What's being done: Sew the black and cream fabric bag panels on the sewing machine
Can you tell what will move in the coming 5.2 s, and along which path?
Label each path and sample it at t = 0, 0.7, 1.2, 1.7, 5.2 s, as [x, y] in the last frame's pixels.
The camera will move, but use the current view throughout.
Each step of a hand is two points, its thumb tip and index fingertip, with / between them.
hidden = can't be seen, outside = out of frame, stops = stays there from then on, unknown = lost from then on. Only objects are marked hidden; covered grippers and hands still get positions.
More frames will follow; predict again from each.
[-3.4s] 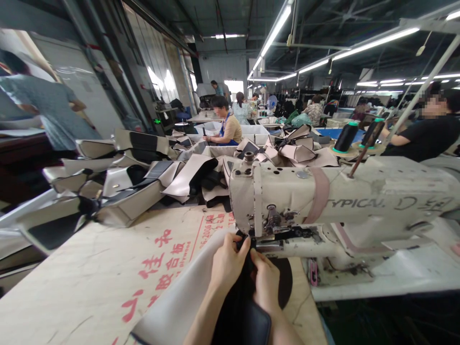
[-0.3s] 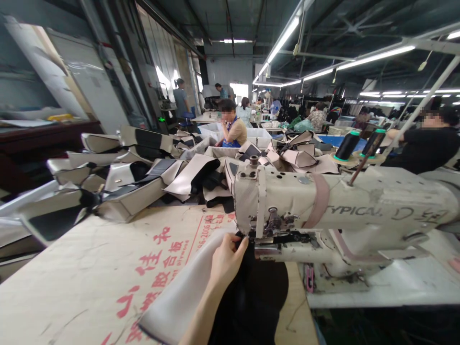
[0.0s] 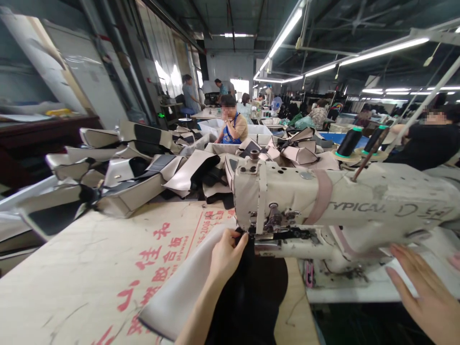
black and cream fabric bag panel: [216, 291] [217, 294] [218, 292] [219, 287] [225, 281]
left hand: [245, 237]/[239, 242] [248, 240]/[241, 244] [249, 240]/[241, 244] [246, 233]/[241, 237] [245, 251]/[249, 230]
right hand: [401, 285]/[397, 259] [390, 282]/[392, 260] [376, 278]/[386, 261] [377, 268]/[394, 248] unknown

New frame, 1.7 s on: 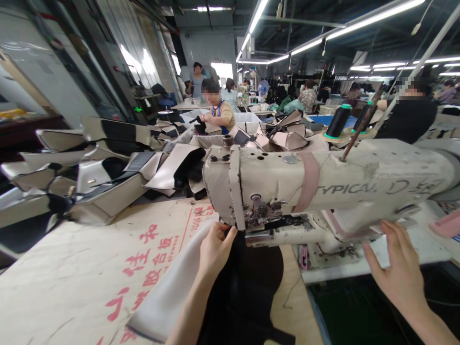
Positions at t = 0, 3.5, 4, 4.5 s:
black and cream fabric bag panel: [208, 287] [214, 281] [186, 305] [152, 334]
left hand: [234, 228]/[230, 232] [233, 247]/[237, 225] unknown

